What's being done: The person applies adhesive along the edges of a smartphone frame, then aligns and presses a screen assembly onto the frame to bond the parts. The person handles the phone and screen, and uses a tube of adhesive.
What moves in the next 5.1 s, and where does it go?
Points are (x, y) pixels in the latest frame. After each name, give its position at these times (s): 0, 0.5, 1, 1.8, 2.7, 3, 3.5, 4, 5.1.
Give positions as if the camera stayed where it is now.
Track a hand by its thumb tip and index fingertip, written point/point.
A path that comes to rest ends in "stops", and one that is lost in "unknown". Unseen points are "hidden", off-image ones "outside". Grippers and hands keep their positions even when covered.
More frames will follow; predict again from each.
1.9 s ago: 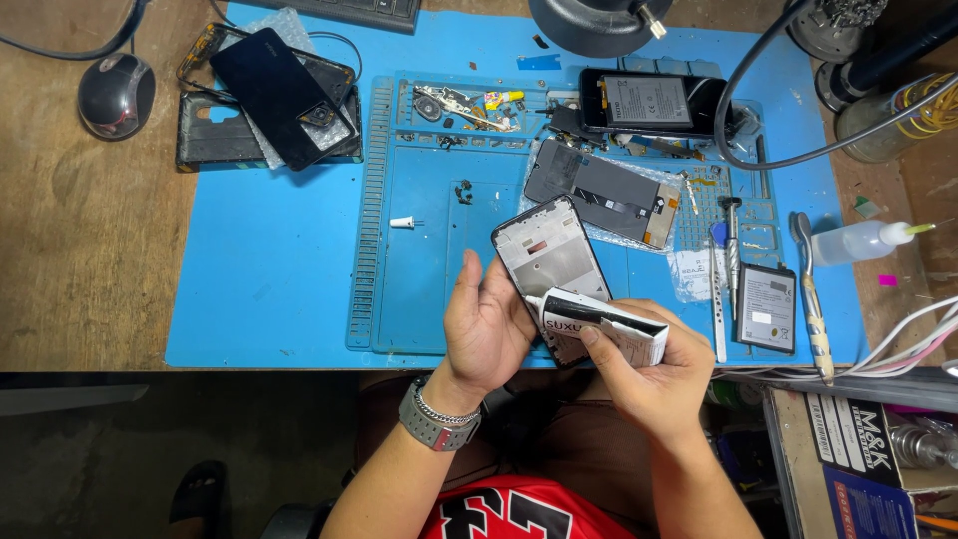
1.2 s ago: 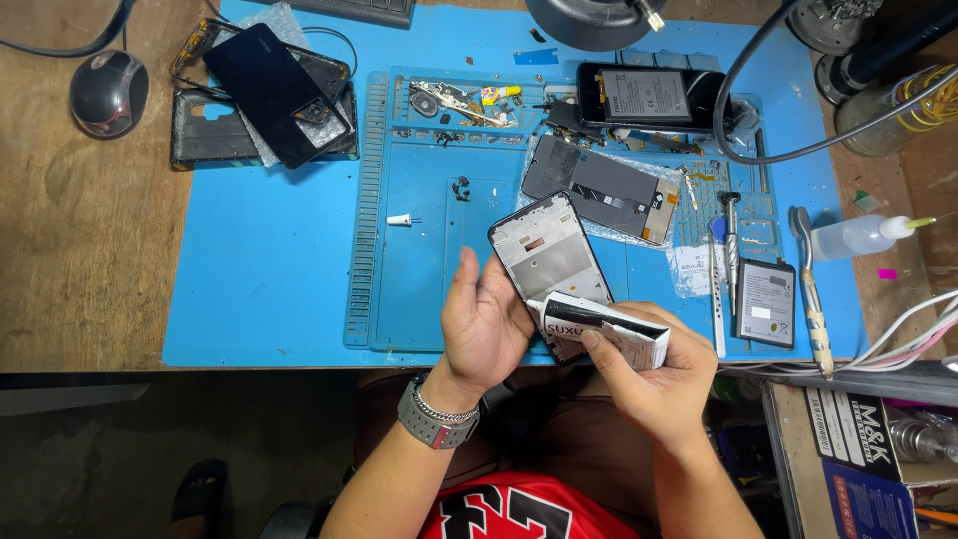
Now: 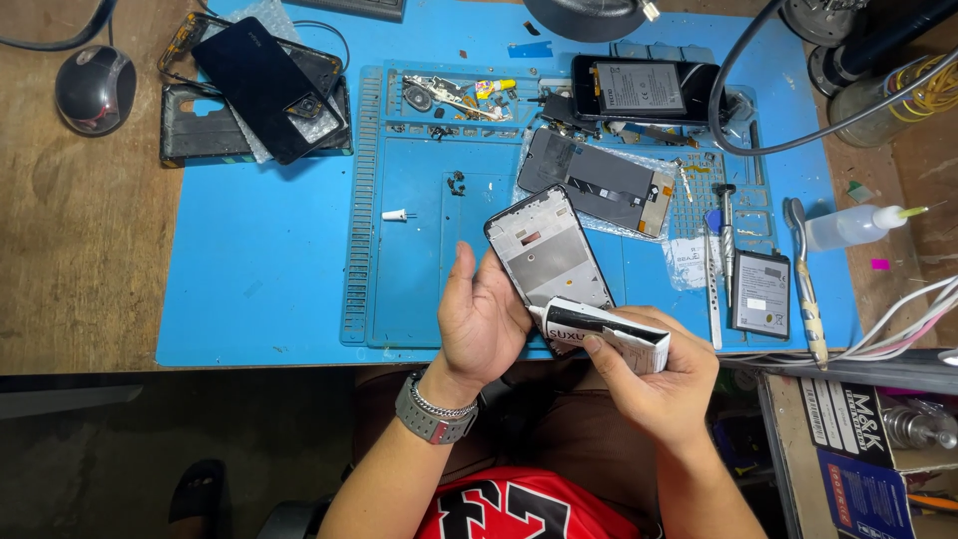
black and white adhesive tube: (603, 332) (607, 336) (609, 340) (611, 347) (616, 354) (617, 355) (619, 359) (621, 364) (626, 372)
right hand: (590, 335)/(599, 327) (594, 340)/(603, 329) (596, 344)/(605, 332) (597, 349)/(608, 338) (602, 356)/(610, 347) (602, 358)/(611, 351) (605, 362)/(612, 355) (606, 366)/(613, 357) (610, 376)/(619, 366)

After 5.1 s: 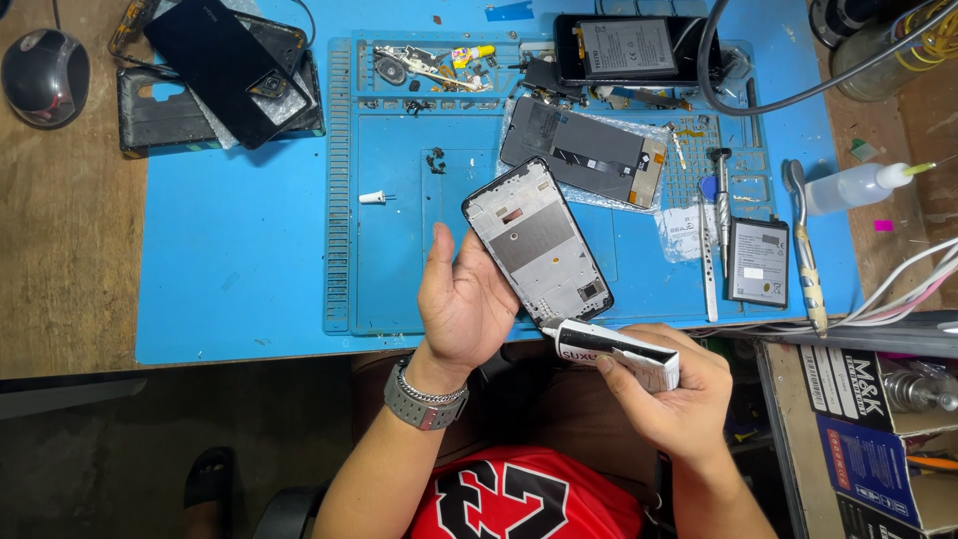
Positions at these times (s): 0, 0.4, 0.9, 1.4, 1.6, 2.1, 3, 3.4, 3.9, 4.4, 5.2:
smartphone frame with silver interior: (537, 246) (537, 245) (537, 246) (537, 247) (536, 247) (535, 245) (536, 245) (533, 243) (521, 246) (525, 265) (525, 265)
black and white adhesive tube: (617, 352) (619, 356) (621, 361) (624, 365) (625, 366) (627, 367) (631, 365) (673, 366) (765, 334) (738, 343) (660, 328)
small white tube cap: (371, 198) (371, 198) (371, 198) (371, 198) (371, 198) (371, 198) (371, 198) (371, 198) (371, 198) (371, 198) (523, 348)
left hand: (438, 228)/(516, 193) (438, 228)/(516, 190) (438, 228)/(516, 191) (438, 227)/(515, 191) (437, 226)/(516, 191) (437, 226)/(514, 191) (437, 228)/(515, 191) (435, 225)/(511, 189) (446, 244)/(494, 196) (449, 295)/(483, 294) (545, 365)/(549, 330)
right hand: (601, 356)/(610, 347) (604, 360)/(612, 348) (607, 365)/(615, 351) (608, 367)/(617, 354) (609, 369)/(621, 357) (612, 369)/(624, 358) (618, 368)/(629, 357) (663, 379)/(674, 350) (781, 346)/(773, 313) (746, 359)/(734, 337) (666, 344)/(657, 341)

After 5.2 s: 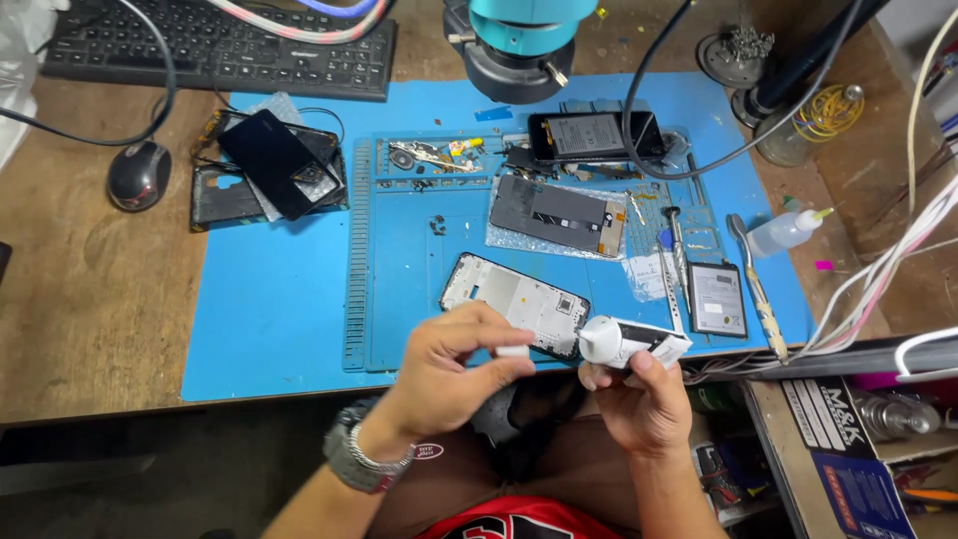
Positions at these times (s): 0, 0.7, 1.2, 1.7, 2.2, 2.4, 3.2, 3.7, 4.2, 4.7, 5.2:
black and white adhesive tube: (630, 343) (622, 366) (630, 367) (609, 385) (610, 395) (621, 381) (658, 344) (621, 329) (596, 251) (424, 170) (427, 165)
small white tube cap: (512, 352) (522, 366) (517, 360) (535, 373) (543, 389) (560, 376) (593, 319) (556, 296) (526, 233) (378, 193) (381, 195)
left hand: (531, 366)/(531, 335) (538, 383)/(523, 364) (536, 372)/(526, 363) (542, 386)/(540, 372) (543, 396)/(548, 398) (553, 379)/(558, 374) (574, 323)/(589, 283) (560, 289)/(527, 313) (518, 248)/(512, 232) (510, 300)/(515, 251) (505, 306)/(517, 253)
right hand: (636, 356)/(629, 356) (630, 378)/(621, 339) (628, 385)/(623, 354) (599, 401)/(597, 372) (599, 409)/(598, 388) (611, 389)/(613, 368) (663, 354)/(656, 341) (615, 350)/(625, 325) (593, 265)/(601, 239) (435, 168)/(439, 155) (557, 246)/(565, 197)

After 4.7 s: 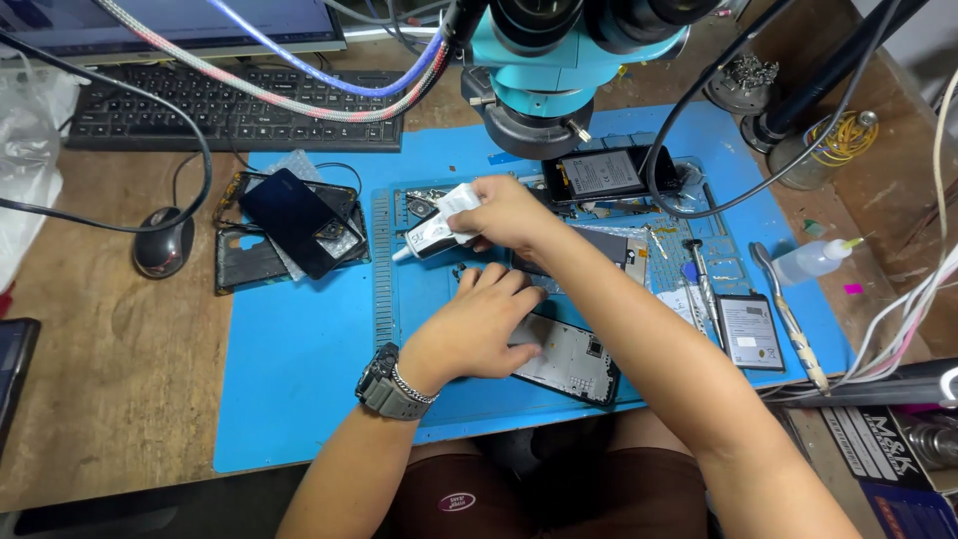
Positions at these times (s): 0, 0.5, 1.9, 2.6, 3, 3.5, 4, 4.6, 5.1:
smartphone frame with silver interior: (551, 353) (550, 352) (592, 308) (570, 350) (553, 331) stops
left hand: (539, 353)/(539, 300) (534, 358)/(541, 302) (587, 339)/(600, 264) (527, 351)/(550, 279) (513, 340)/(575, 255) (507, 349)/(574, 266) (513, 352)/(570, 255) stops
right hand: (454, 221)/(456, 207) (585, 300)/(590, 249) (588, 357)/(595, 345) (630, 394)/(591, 374) (617, 352)/(589, 360) (606, 364)/(599, 384) (604, 363)/(589, 367) stops

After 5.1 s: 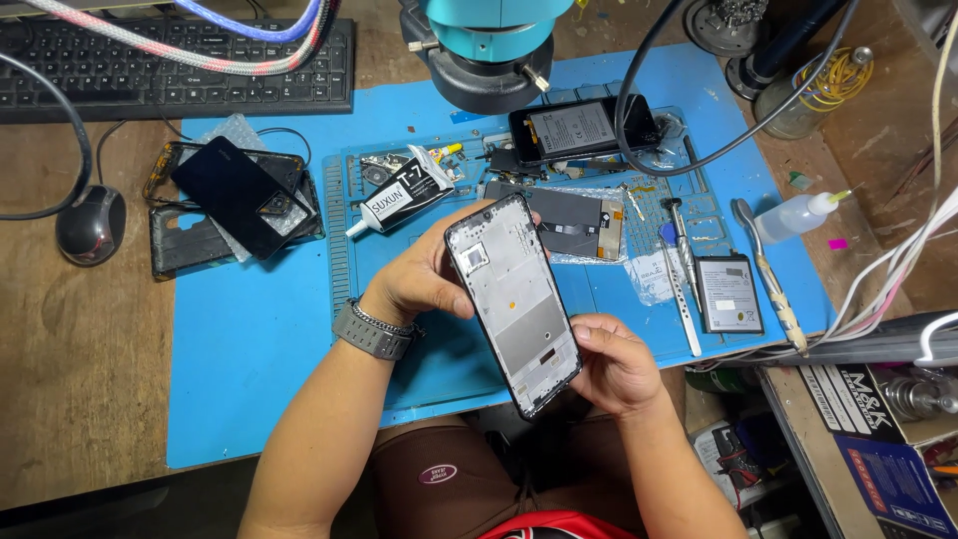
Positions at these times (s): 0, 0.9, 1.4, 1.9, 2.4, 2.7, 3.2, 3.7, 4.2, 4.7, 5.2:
smartphone frame with silver interior: (513, 305) (517, 346) (519, 345) (526, 341) (524, 338) (516, 331) (507, 303) (506, 301) (435, 258) (433, 238) (416, 256)
left hand: (475, 329)/(528, 218) (453, 365)/(544, 263) (451, 363)/(544, 266) (455, 356)/(543, 252) (458, 353)/(537, 251) (452, 347)/(532, 245) (449, 318)/(521, 217) (449, 321)/(518, 214) (397, 286)/(455, 175) (403, 263)/(439, 155) (382, 277)/(441, 160)
right hand: (578, 334)/(562, 343) (588, 355)/(577, 366) (590, 354)/(574, 358) (592, 349)/(566, 351) (594, 353)/(568, 363) (591, 354)/(565, 362) (592, 351)/(572, 352) (592, 349)/(571, 351) (567, 341)/(541, 329) (563, 262)/(562, 191) (561, 227)/(566, 197)

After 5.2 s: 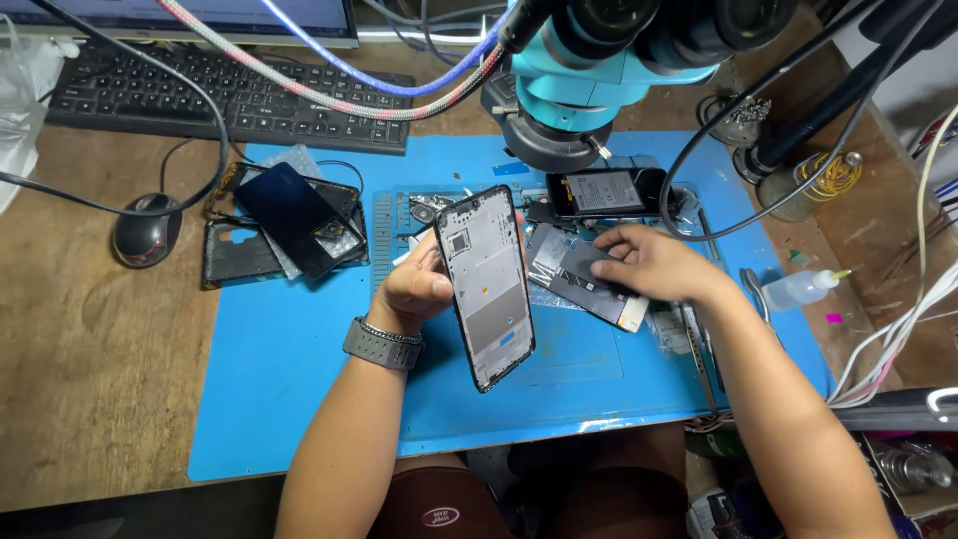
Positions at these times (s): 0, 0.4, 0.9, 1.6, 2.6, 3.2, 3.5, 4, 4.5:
smartphone frame with silver interior: (485, 287) (483, 290) (482, 298) (488, 286) (538, 294) (522, 268) (532, 274) (551, 287) (547, 282)
screen assembly with flex cable: (590, 277) (602, 286) (613, 370) (657, 320) (678, 315) (680, 331) (685, 329) (681, 305) (647, 272)
left hand: (455, 302)/(514, 207) (448, 306)/(515, 205) (444, 297)/(516, 222) (462, 299)/(521, 224) (527, 302)/(549, 233) (511, 286)/(529, 211) (524, 296)/(540, 211) (538, 310)/(550, 231) (539, 303)/(545, 230)
right hand: (594, 277)/(597, 251) (619, 278)/(601, 277) (652, 365)/(588, 349) (688, 345)/(618, 307) (642, 377)/(659, 305) (639, 407)/(669, 328) (638, 406)/(668, 324) (632, 381)/(664, 292) (614, 353)/(636, 275)

